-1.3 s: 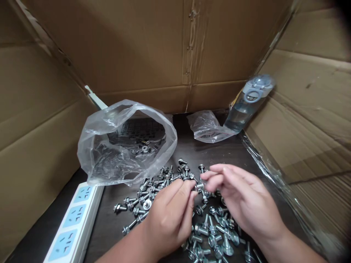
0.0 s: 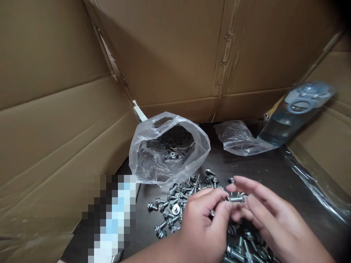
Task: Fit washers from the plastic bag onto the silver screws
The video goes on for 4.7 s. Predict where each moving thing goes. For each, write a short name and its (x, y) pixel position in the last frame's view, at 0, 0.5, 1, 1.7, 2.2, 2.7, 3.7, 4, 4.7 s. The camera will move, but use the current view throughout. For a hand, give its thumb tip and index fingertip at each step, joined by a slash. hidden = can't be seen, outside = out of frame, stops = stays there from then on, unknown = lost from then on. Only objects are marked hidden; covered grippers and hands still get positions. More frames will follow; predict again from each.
silver screw: (235, 198) (239, 209) (227, 200) (211, 185) (212, 185) (209, 192) (223, 192) (240, 208) (242, 206)
silver washer: (245, 198) hidden hidden (222, 190) hidden hidden (225, 190) (258, 202) (252, 202)
left hand: (232, 202)/(238, 217) (237, 208)/(224, 211) (224, 200)/(224, 204) (211, 185)/(209, 177) (211, 186)/(211, 180) (193, 169)/(222, 176) (225, 191)/(227, 193) (240, 210)/(233, 214) (243, 212)/(239, 211)
right hand: (243, 199)/(231, 185) (258, 226)/(244, 210) unknown

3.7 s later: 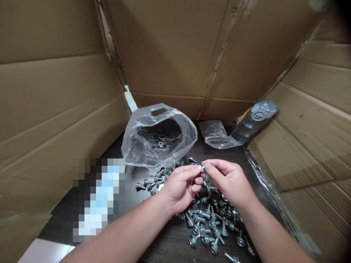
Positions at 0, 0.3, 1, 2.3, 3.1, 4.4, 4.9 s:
silver screw: (202, 169) (212, 178) (214, 178) (215, 178) (215, 178) (219, 191) (216, 181)
silver washer: (203, 169) (224, 177) (220, 178) (220, 178) (221, 179) (218, 191) (221, 180)
left hand: (204, 169)/(205, 170) (212, 179)/(207, 183) (214, 180)/(211, 182) (211, 178)/(211, 176) (210, 181)/(212, 176) (221, 194)/(219, 196) (216, 184)/(214, 192)
right hand: (207, 166)/(202, 164) (224, 176)/(218, 169) (218, 183)/(217, 173) (219, 183)/(215, 172) (220, 180)/(216, 183) (223, 182)/(222, 203) (219, 184)/(217, 188)

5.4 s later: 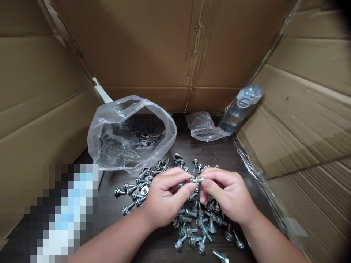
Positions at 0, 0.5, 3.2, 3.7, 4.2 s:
silver screw: (196, 180) (196, 180) (193, 176) (191, 172) (191, 172)
silver washer: (202, 180) (196, 180) (193, 176) (190, 172) (189, 172)
left hand: (195, 184)/(196, 189) (195, 184)/(195, 188) (195, 181)/(194, 183) (190, 177)/(190, 180) (191, 178)/(191, 180)

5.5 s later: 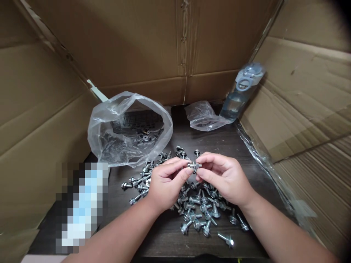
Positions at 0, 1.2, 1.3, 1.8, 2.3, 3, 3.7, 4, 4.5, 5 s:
left hand: (192, 169)/(197, 167) (193, 173)/(199, 168) (193, 173)/(198, 168) (194, 173)/(199, 168) (193, 171)/(197, 169) (195, 172)/(199, 166) (197, 174)/(202, 168) (197, 178)/(204, 173) (196, 175)/(201, 176) (197, 175)/(202, 173)
right hand: (199, 173)/(196, 165) (198, 173)/(197, 173) (200, 167)/(200, 180) (197, 170)/(199, 179) (197, 172)/(196, 170) (198, 165)/(199, 178) (199, 167)/(200, 175) (197, 166)/(202, 180) (199, 172)/(199, 175) (199, 173)/(200, 175)

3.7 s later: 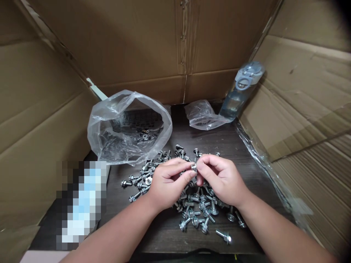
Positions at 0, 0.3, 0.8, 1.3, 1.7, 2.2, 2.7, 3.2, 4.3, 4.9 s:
left hand: (195, 172)/(201, 166) (195, 176)/(202, 171) (194, 173)/(200, 174) (196, 173)/(201, 171) (194, 171)/(200, 169) (193, 169)/(199, 168) (194, 172)/(199, 170) (193, 170)/(198, 170) (192, 171)/(199, 174) (193, 174)/(205, 169)
right hand: (197, 165)/(198, 174) (196, 164)/(201, 178) (198, 170)/(198, 173) (198, 171)/(198, 173) (199, 172)/(197, 165) (198, 171)/(196, 164) (196, 167)/(199, 178) (197, 171)/(196, 169) (196, 172)/(194, 170) (198, 171)/(198, 173)

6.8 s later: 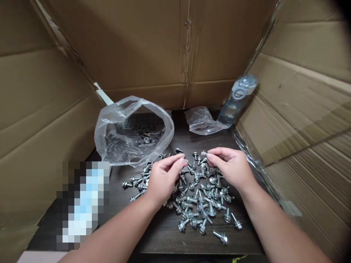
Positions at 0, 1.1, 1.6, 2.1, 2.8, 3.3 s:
silver screw: (185, 161) (176, 163) (183, 165) (177, 163) (116, 162) (115, 166)
silver washer: (207, 154) (192, 158) (188, 166) hidden hidden hidden
left hand: (185, 161)/(186, 157) (178, 164)/(180, 147) (187, 165)/(189, 156) (180, 163)/(181, 160) (117, 167)/(114, 164) (115, 168)/(113, 165)
right hand: (206, 157)/(206, 156) (191, 162)/(189, 164) (189, 169)/(184, 167) (182, 166)/(176, 170) (138, 145)/(143, 141) (133, 147)/(138, 143)

